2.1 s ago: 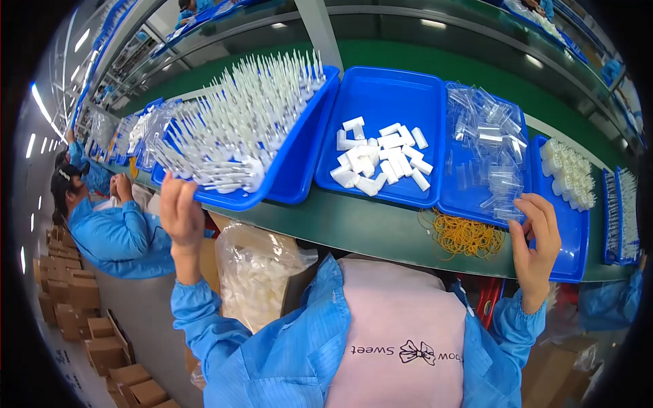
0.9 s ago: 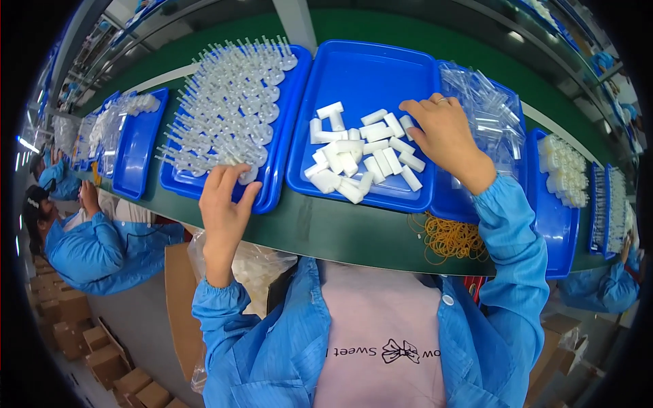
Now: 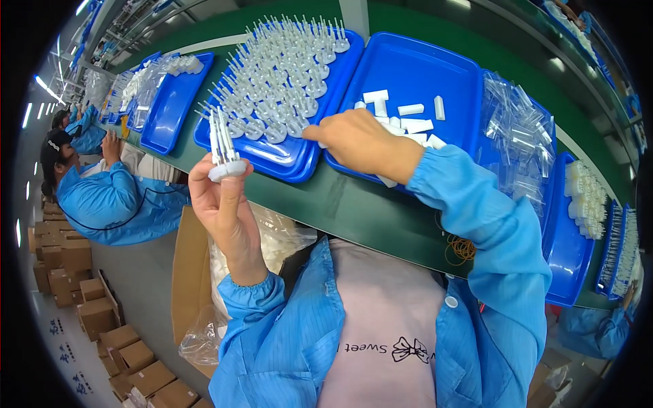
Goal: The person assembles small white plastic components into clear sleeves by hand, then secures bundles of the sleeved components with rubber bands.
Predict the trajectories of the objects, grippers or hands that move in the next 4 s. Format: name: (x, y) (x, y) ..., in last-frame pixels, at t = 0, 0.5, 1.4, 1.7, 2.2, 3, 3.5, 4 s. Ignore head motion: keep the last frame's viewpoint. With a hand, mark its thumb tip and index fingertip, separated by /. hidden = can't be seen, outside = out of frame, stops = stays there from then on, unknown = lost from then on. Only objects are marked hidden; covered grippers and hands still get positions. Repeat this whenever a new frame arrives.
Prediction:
round white base with prongs: (225, 158) (245, 164) (448, 256) (452, 255) (439, 258) (423, 208) (414, 194) (421, 201)
small white plastic block: (394, 127) (338, 145) (491, 234) (488, 229) (481, 243) (435, 202) (426, 191) (434, 202)
small white plastic block: (436, 143) (436, 143) (436, 143) (436, 143) (436, 143) (439, 159) (456, 157) (451, 181)
left hand: (229, 177)/(211, 161) (246, 180)/(231, 168) (429, 266)/(440, 250) (436, 266)/(445, 251) (421, 270)/(431, 257) (411, 217)/(414, 197) (399, 202)/(405, 188) (406, 206)/(420, 199)
right hand: (332, 146)/(314, 137) (333, 151)/(346, 146) (514, 212)/(493, 223) (513, 207)/(492, 216) (490, 241)/(484, 230) (455, 166)/(455, 159) (473, 154)/(461, 152) (470, 163)/(458, 161)

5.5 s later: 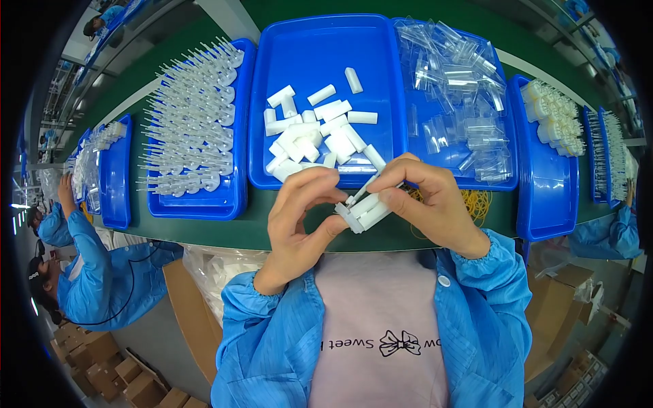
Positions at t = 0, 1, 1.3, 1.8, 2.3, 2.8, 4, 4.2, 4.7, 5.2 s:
round white base with prongs: (355, 214) (332, 192) (330, 194) (342, 204) (342, 210) (334, 192) (324, 215) (333, 221) (335, 230) (346, 232)
small white plastic block: (374, 214) (348, 180) (346, 182) (361, 192) (359, 204) (353, 180) (343, 199) (355, 210) (353, 219) hidden
small white plastic block: (362, 117) (362, 129) (364, 138) (369, 152) (362, 181) (341, 173) (331, 194) (345, 204) hidden hidden
small white plastic block: hidden hidden hidden hidden hidden hidden (354, 132) (348, 160) (361, 170) (352, 213)
left hand: (350, 216)/(339, 185) (322, 199)/(324, 185) (321, 201)/(321, 190) (332, 211)/(339, 200) (332, 220)/(339, 212) (328, 202)/(321, 184) (313, 219)/(311, 207) (321, 226)/(321, 216) (322, 245)/(330, 233) (340, 233)/(331, 222)
right hand: (384, 199)/(373, 192) (370, 113)/(354, 124) (369, 120)/(355, 134) (371, 135)/(359, 131) (370, 165)/(364, 159) (360, 125)/(354, 106) (377, 127)/(373, 119) (373, 148)/(365, 138) (369, 159)/(361, 140) (358, 216)/(376, 205)

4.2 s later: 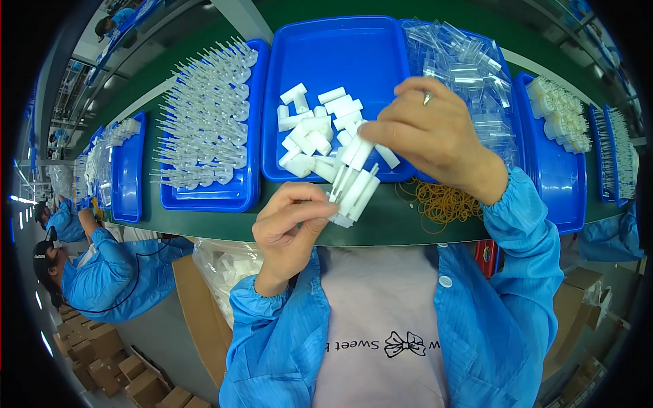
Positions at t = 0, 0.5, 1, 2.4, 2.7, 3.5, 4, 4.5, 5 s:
round white base with prongs: (343, 210) (344, 219) (355, 218) (366, 211) (366, 218) (346, 195) (357, 199) (358, 208) (353, 209)
small white plastic block: (357, 150) (369, 158) (361, 200) hidden hidden hidden hidden hidden hidden
small white plastic block: hidden hidden hidden (381, 161) (374, 199) hidden hidden hidden hidden
clear plastic sleeve: hidden hidden hidden hidden hidden hidden (422, 124) (405, 182) (395, 188)
left hand: (330, 215)/(331, 204) (332, 235)/(339, 221) (350, 222)/(340, 209) (354, 229)/(367, 214) (358, 232)/(363, 223) (342, 191)/(341, 155) (356, 204)/(344, 162) (360, 216)/(346, 165) (362, 215)/(334, 169)
right hand: (381, 138)/(373, 128) (376, 146)/(369, 130) (367, 201)/(384, 192) (381, 139)/(380, 145) (368, 186)/(373, 182) (425, 120)/(424, 95) (429, 128)/(442, 118) (405, 176)/(421, 152) (389, 184)/(406, 162)

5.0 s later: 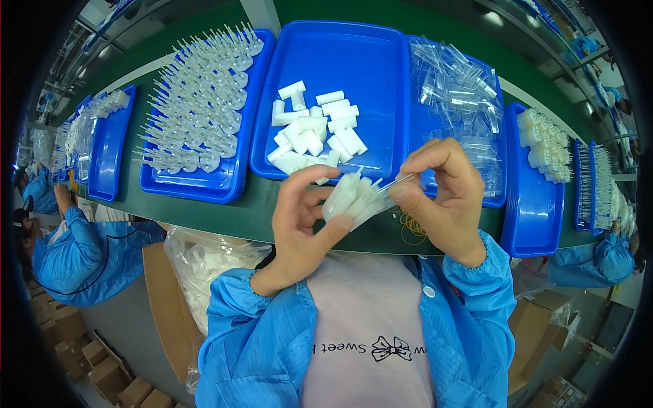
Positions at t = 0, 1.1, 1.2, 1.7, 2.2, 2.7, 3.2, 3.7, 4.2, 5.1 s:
round white base with prongs: (344, 212) (352, 226) (352, 227) (355, 211) (365, 193) (348, 183) (352, 195) (351, 186) (344, 171) (419, 198)
clear plastic sleeve: (391, 196) (393, 201) (385, 209) (395, 194) (406, 177) (401, 181) (386, 197) (381, 191) (370, 172) hidden
left hand: (352, 219)/(329, 171) (369, 258)/(359, 210) (368, 257)/(357, 209) (373, 238)/(349, 195) (371, 237)/(333, 167) (349, 201)/(332, 156) (354, 214)/(344, 176) (354, 205)/(344, 171) (336, 180)/(329, 150) (415, 219)/(421, 178)
right hand: (385, 191)/(404, 172) (396, 189)/(411, 169) (386, 199)/(399, 178) (405, 174)/(416, 160) (411, 166)/(425, 151) (416, 180)/(422, 165) (400, 200)/(408, 185) (397, 189)/(403, 173) (418, 150)/(420, 119) (492, 153)/(490, 143)

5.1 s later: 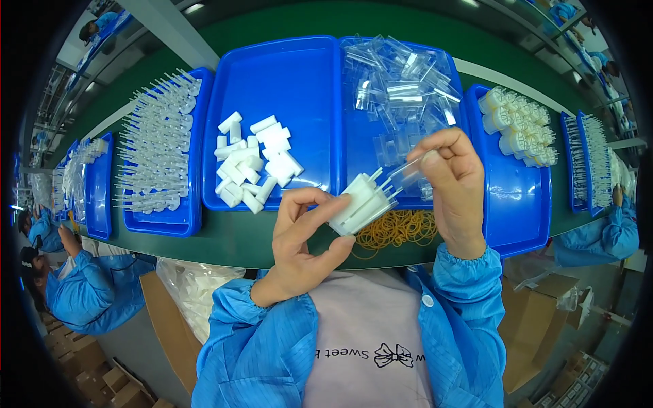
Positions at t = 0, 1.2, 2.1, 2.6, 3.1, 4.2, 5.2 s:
round white base with prongs: (346, 218) (348, 206) (285, 214) (279, 221) (291, 228) (289, 216) (270, 217)
clear plastic sleeve: (407, 173) (413, 191) (324, 195) (306, 213) (322, 227) (318, 217) (378, 187)
left hand: (347, 240)/(343, 198) (352, 227)/(326, 179) (273, 217)/(282, 193) (272, 228)/(267, 205) (288, 242)/(279, 208) (292, 227)/(286, 210) (273, 223)/(265, 212)
right hand: (424, 157)/(423, 145) (422, 189)/(420, 174) (333, 195)/(340, 177) (315, 217)/(323, 198) (333, 225)/(340, 214) (328, 219)/(338, 204) (397, 175)/(401, 169)

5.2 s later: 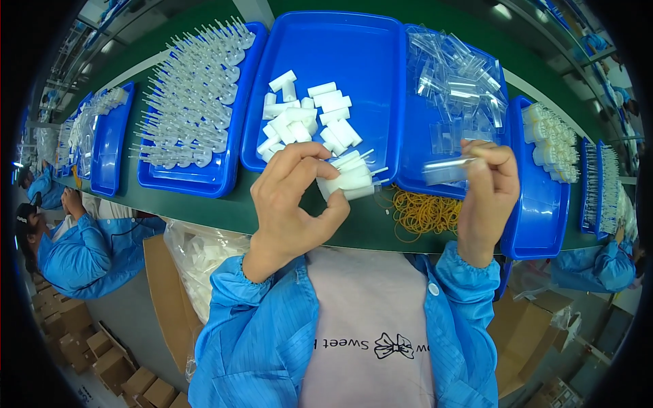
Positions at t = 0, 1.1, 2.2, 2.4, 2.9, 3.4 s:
round white base with prongs: (331, 185) (349, 195) (346, 198) stops
clear plastic sleeve: (448, 170) (411, 184) (400, 183) (400, 183) (400, 186) (395, 185)
left hand: (332, 192)/(328, 178) (361, 204)/(369, 186) (356, 203)/(365, 187) (355, 202)/(365, 187) (356, 205)/(365, 189) (355, 203)/(360, 189)
right hand: (468, 162)/(472, 157) (425, 179)/(434, 165) (414, 173)/(421, 162) (414, 175)/(421, 163) (417, 172)/(421, 161) (410, 176)/(416, 167)

